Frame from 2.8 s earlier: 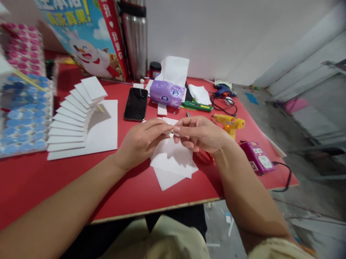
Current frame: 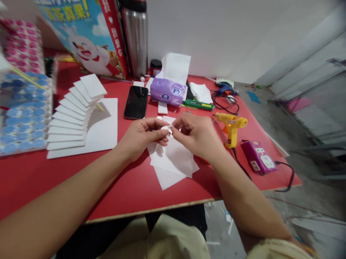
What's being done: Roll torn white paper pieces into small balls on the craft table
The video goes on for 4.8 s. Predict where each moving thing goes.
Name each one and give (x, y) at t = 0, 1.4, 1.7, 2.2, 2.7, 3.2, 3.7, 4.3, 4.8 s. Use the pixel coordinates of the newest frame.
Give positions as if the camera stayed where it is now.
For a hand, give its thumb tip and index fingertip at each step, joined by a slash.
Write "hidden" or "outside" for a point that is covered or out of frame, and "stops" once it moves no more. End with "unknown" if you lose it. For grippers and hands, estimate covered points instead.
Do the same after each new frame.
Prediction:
small white paper ball: (167, 130) (170, 135) (172, 138) (172, 136) (172, 130) (168, 129) stops
yellow hot glue gun: (231, 123) (231, 123) (231, 123) (231, 123) (231, 123) (230, 125) (246, 120) (206, 141) (205, 141)
left hand: (172, 132)/(172, 128) (177, 141)/(175, 132) (179, 140)/(177, 138) (179, 141)/(175, 137) (175, 135)/(175, 130) (173, 131)/(171, 130) (171, 131)/(169, 129) (173, 132)/(168, 129) (175, 131)/(170, 131)
right hand: (172, 128)/(175, 132) (175, 140)/(175, 144) (176, 140)/(178, 144) (173, 141)/(178, 139) (182, 135)/(185, 138) (224, 134)/(229, 136) (230, 131)/(232, 131) (195, 147)/(193, 151) (193, 147)/(189, 148)

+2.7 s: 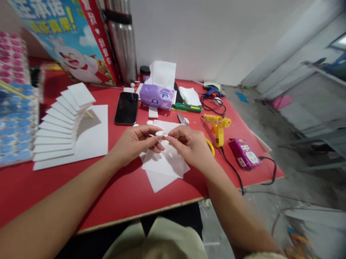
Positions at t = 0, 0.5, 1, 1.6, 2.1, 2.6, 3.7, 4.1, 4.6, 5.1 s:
small white paper ball: (161, 134) (157, 133) (156, 132) (155, 133) (156, 133) (156, 133) (156, 133) (155, 131) stops
yellow hot glue gun: (218, 124) (217, 125) (228, 121) (194, 142) (193, 142) (193, 142) (195, 141) (209, 140) (225, 121) (220, 122)
left hand: (164, 138)/(165, 134) (162, 134)/(161, 133) (160, 135)/(159, 133) (163, 136)/(158, 132) (164, 135)/(160, 134) (162, 134)/(160, 134) (164, 136)/(161, 134) (160, 135)/(159, 132) (161, 136)/(160, 132) (158, 133)/(158, 131)
right hand: (171, 137)/(174, 140) (212, 134)/(217, 136) (215, 132)/(217, 131) (184, 148)/(183, 153) (182, 148)/(179, 150) (182, 148)/(183, 155) (183, 146)/(181, 148) (197, 145)/(195, 148) (214, 123)/(214, 131) unknown

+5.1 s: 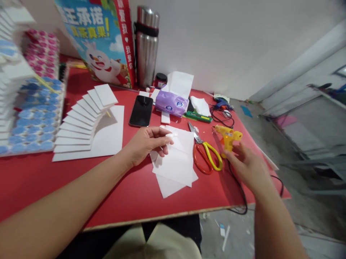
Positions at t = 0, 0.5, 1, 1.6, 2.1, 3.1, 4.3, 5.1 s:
left hand: (174, 140)/(173, 137) (172, 134)/(170, 131) (174, 137)/(173, 134) (174, 135)/(172, 136) (174, 134)/(172, 135) (175, 140)/(170, 133) stops

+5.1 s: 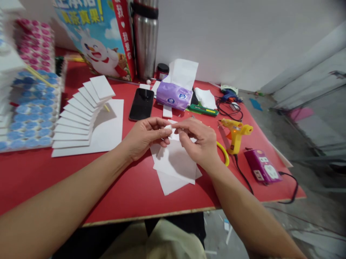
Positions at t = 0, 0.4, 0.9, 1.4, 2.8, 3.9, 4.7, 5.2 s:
left hand: (174, 130)/(171, 126) (175, 132)/(172, 128) (175, 133)/(172, 128) (175, 131)/(171, 127) (177, 138)/(169, 132) (177, 141)/(169, 133) (177, 138)/(168, 130) (177, 138)/(168, 130)
right hand: (182, 131)/(170, 130) (181, 130)/(176, 128) (181, 132)/(174, 133) (181, 130)/(176, 129) (181, 131)/(176, 133) (186, 119)/(193, 130) (177, 130)/(176, 129) (177, 131)/(174, 131)

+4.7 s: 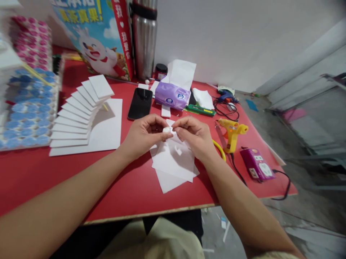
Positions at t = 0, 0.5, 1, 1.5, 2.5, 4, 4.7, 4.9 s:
small white paper ball: (167, 130) (167, 130) (167, 130) (167, 128) (165, 129) (168, 133) (169, 137) (170, 140)
left hand: (176, 137)/(167, 129) (175, 137)/(167, 130) (174, 136)/(167, 129) (171, 132)/(165, 125) (172, 132)/(164, 127) (174, 138)/(168, 124) (175, 142)/(173, 127) (176, 143)/(175, 129)
right hand: (176, 129)/(174, 128) (175, 130)/(172, 130) (179, 127)/(177, 125) (179, 127)/(180, 122) (176, 133)/(176, 123) (174, 128)/(177, 128) (175, 125)/(181, 126) (181, 120)/(183, 127)

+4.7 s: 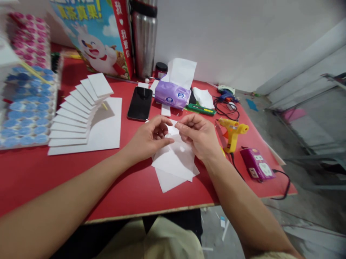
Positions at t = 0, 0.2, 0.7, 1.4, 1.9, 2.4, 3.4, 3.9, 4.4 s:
small white paper ball: (169, 136) (169, 139) (172, 142) (172, 141) (171, 142) (171, 146) (173, 140) (175, 139) (174, 136)
scissors with red and yellow handles: (213, 145) (213, 145) (213, 145) (213, 145) (213, 145) (213, 145) (213, 145) (203, 139) (224, 136)
left hand: (175, 141)/(173, 126) (176, 143)/(175, 128) (175, 144)/(180, 128) (174, 141)/(182, 135) (173, 143)/(182, 133) (172, 145)/(186, 128) (174, 142)/(178, 136) (173, 140)/(179, 132) (173, 139)/(174, 133)
right hand: (175, 124)/(181, 125) (181, 119)/(183, 126) (177, 122)/(181, 129) (199, 103)/(201, 126) (177, 122)/(183, 129) (171, 129)/(179, 126) (208, 115)/(209, 121) (209, 153)/(209, 142) (213, 151)/(218, 135)

